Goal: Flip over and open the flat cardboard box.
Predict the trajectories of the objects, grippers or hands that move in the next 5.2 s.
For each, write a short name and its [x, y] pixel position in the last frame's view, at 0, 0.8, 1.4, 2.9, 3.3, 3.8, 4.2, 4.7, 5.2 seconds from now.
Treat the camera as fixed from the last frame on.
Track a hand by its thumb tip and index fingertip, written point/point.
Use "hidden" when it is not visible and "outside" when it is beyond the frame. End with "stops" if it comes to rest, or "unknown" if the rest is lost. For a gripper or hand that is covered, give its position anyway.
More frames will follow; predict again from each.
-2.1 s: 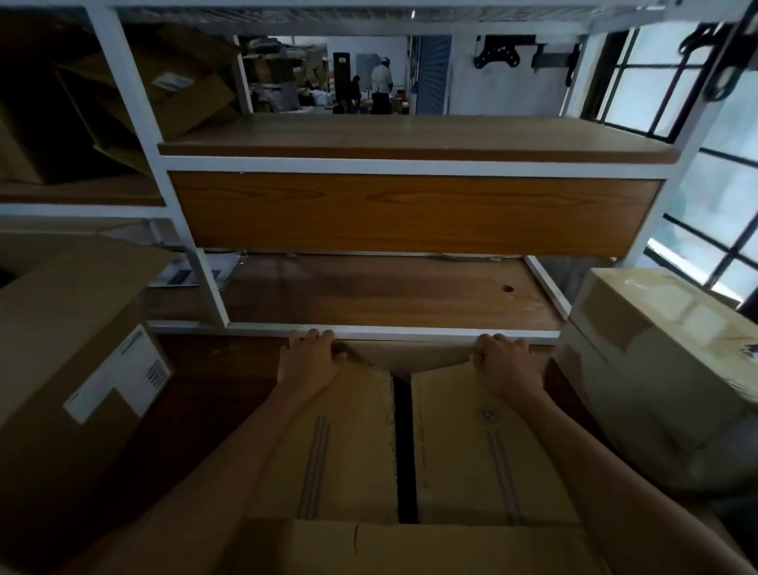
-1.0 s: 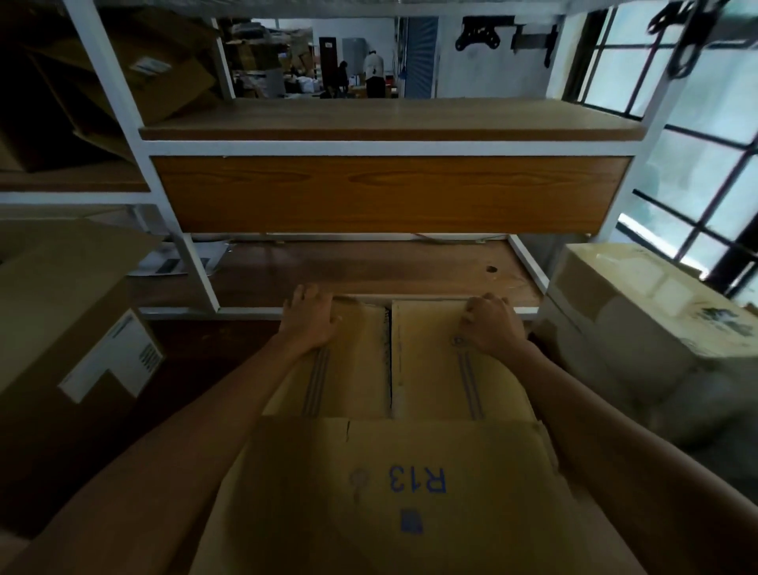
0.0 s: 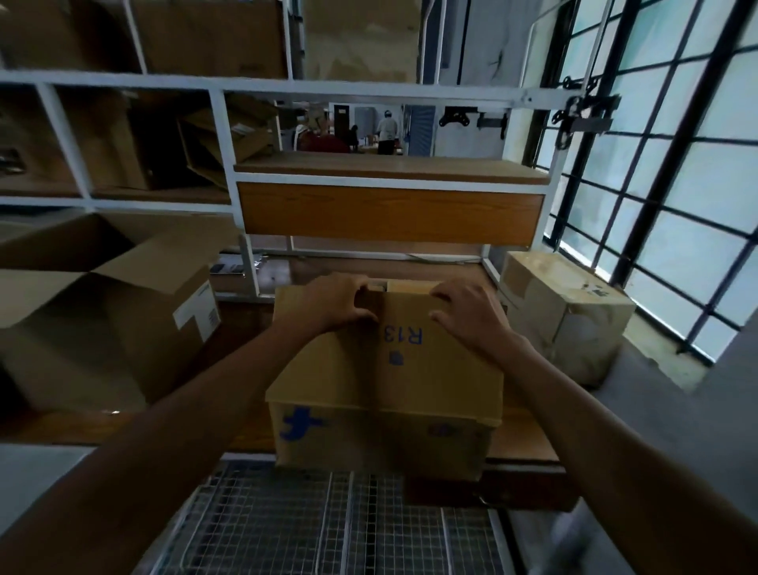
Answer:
flat brown cardboard box marked R13: [388, 373] [378, 393] [382, 391] [364, 376] [378, 390] [363, 396] [389, 390] [389, 383] [373, 390]
left hand: [376, 317]/[367, 297] [342, 467]/[341, 482] [361, 400]/[359, 398] [258, 346]/[256, 339] [295, 356]/[288, 344] [302, 358]/[297, 336] [311, 359]/[297, 334] [332, 374]/[312, 357] [317, 370]/[305, 357]
right hand: [431, 312]/[432, 297] [417, 561]/[419, 511] [400, 402]/[398, 390] [381, 386]/[387, 388] [378, 384]/[391, 371] [376, 352]/[375, 343] [458, 312]/[457, 286] [508, 380]/[532, 380] [475, 389]/[481, 392]

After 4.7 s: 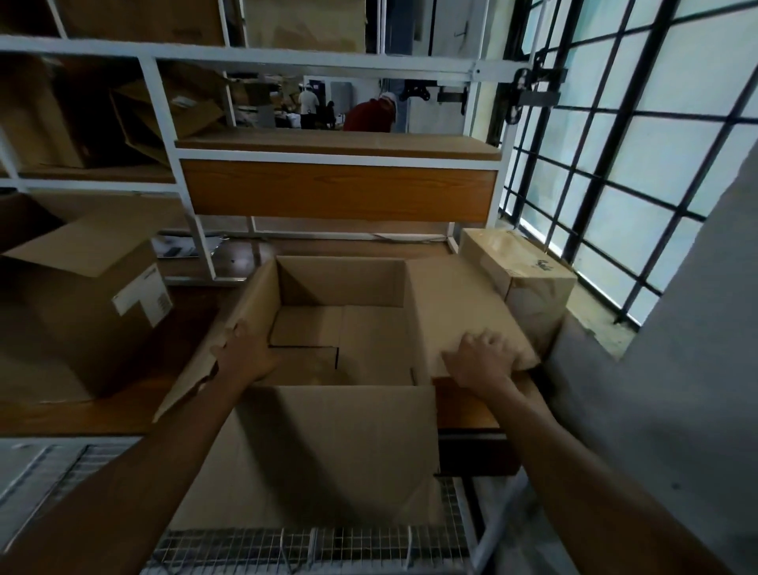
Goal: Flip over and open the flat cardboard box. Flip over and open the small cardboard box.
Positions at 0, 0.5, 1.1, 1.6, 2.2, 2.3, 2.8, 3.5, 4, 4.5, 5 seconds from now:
flat brown cardboard box marked R13: [343, 362] [328, 367] [249, 334] [210, 320] [337, 289] stops
small pale cardboard box: [527, 285] [527, 285] [527, 285] [527, 285] [527, 285] [527, 285] [511, 293] [465, 308] [445, 329] [453, 321] [451, 339]
left hand: [275, 354]/[258, 337] [259, 350]/[248, 338] [163, 343]/[163, 345] [260, 319]/[261, 332] [413, 330]/[417, 327] [439, 319]/[440, 314] [509, 255]/[493, 250] [419, 316]/[431, 318] [411, 298]/[411, 297] [411, 261]/[436, 271] [475, 329]/[464, 314]
right hand: [445, 352]/[470, 352] [415, 363]/[423, 366] [310, 334]/[326, 323] [294, 314]/[295, 324] [469, 346]/[472, 336] [498, 336]/[499, 328] [561, 270]/[575, 267] [501, 280]/[500, 282] [453, 310]/[462, 302] [482, 291]/[489, 291] [475, 335]/[475, 333]

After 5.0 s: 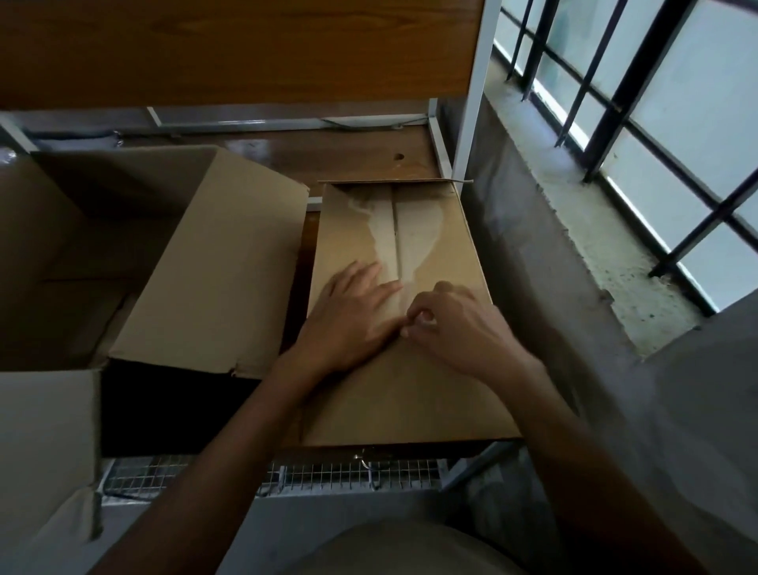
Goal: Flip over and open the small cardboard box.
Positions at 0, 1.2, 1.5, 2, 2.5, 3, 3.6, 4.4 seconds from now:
small pale cardboard box: [397, 296] [391, 294] [392, 303] [392, 304] [380, 304] [382, 305] [389, 291] [397, 294]
left hand: [407, 313]/[400, 277] [395, 202]/[357, 171] [399, 203]/[356, 191] [402, 193]/[404, 173] [350, 242]/[327, 227] [330, 237]/[325, 231] [318, 230]/[306, 223] [349, 306]/[321, 262]
right hand: [403, 326]/[409, 317] [424, 232]/[437, 214] [415, 223]/[439, 208] [401, 228]/[437, 208] [387, 246]/[407, 221] [396, 235]/[407, 207] [500, 221]/[506, 209] [444, 303]/[444, 288]

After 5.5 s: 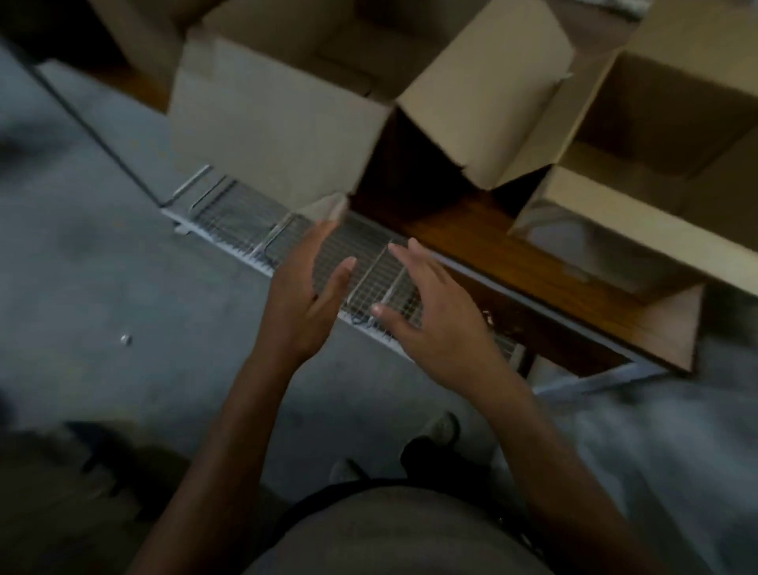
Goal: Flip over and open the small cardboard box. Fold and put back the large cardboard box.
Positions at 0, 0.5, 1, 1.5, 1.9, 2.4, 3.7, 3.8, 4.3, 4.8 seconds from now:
left hand: [350, 256]/[335, 219] [88, 278]/[73, 247] outside outside outside outside outside outside outside outside
right hand: [371, 301]/[390, 238] [171, 288]/[189, 233] [39, 146]/[41, 108] outside outside outside outside outside outside outside

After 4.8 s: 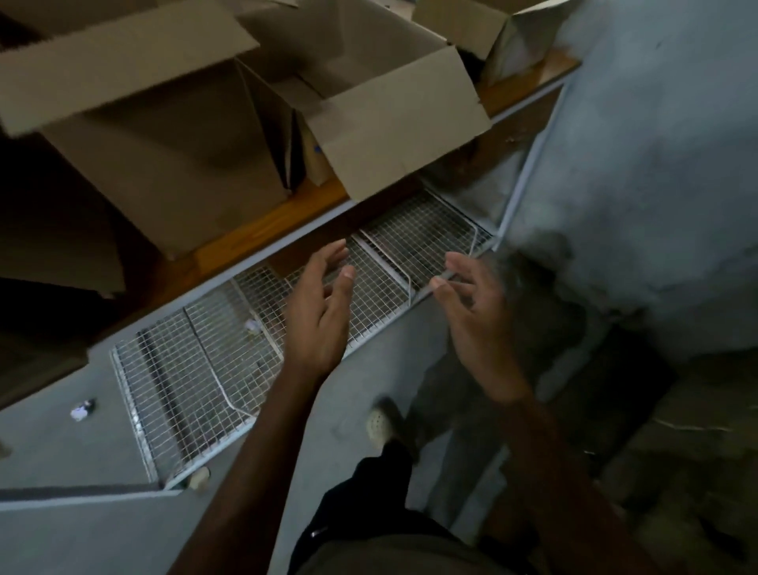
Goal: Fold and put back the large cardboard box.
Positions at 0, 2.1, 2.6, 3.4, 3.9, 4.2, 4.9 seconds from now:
flat brown cardboard box marked R13: [361, 95] [437, 126] [503, 169] [592, 288] [513, 350] [449, 413] outside
left hand: [347, 265]/[346, 240] [398, 181]/[378, 180] [532, 263]/[512, 259] [696, 399]/[667, 403] [622, 504]/[608, 514] outside unknown
right hand: [435, 277]/[444, 250] [521, 98]/[512, 109] [581, 124]/[567, 137] [601, 178]/[597, 189] [505, 231]/[521, 236] [442, 266]/[455, 278] outside/[49, 313]

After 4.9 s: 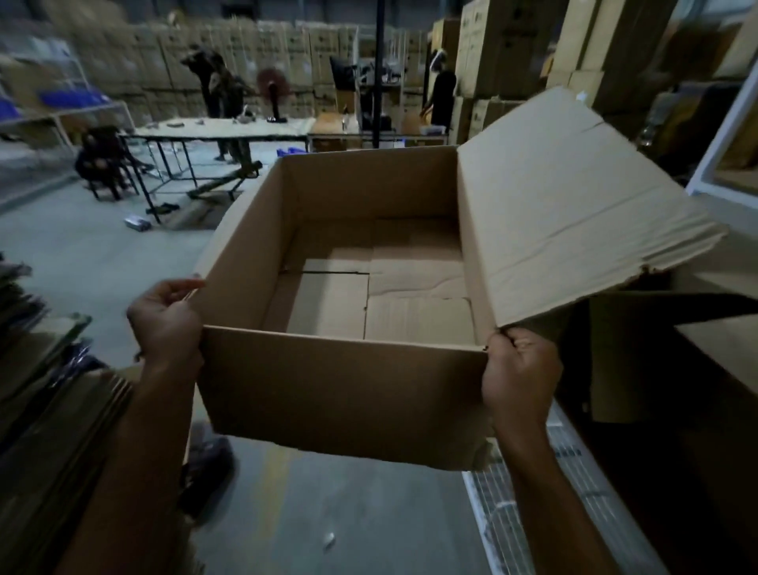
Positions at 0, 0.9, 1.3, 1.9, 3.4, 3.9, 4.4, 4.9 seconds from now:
flat brown cardboard box marked R13: [361, 302] [503, 138] [571, 160] [543, 179] [622, 270] [598, 261] [554, 208] [538, 194]
left hand: [205, 294]/[202, 279] [425, 120]/[439, 104] [507, 129]/[520, 124] [513, 156]/[522, 158] [640, 230]/[652, 232] [616, 228]/[626, 230] [539, 217]/[544, 227] [540, 197]/[518, 209]
right hand: [496, 330]/[488, 354] [610, 148]/[582, 159] [667, 184]/[635, 189] [601, 209]/[574, 205] [706, 262]/[711, 266] [646, 236]/[653, 252] [548, 213]/[550, 233] [551, 200]/[543, 223]

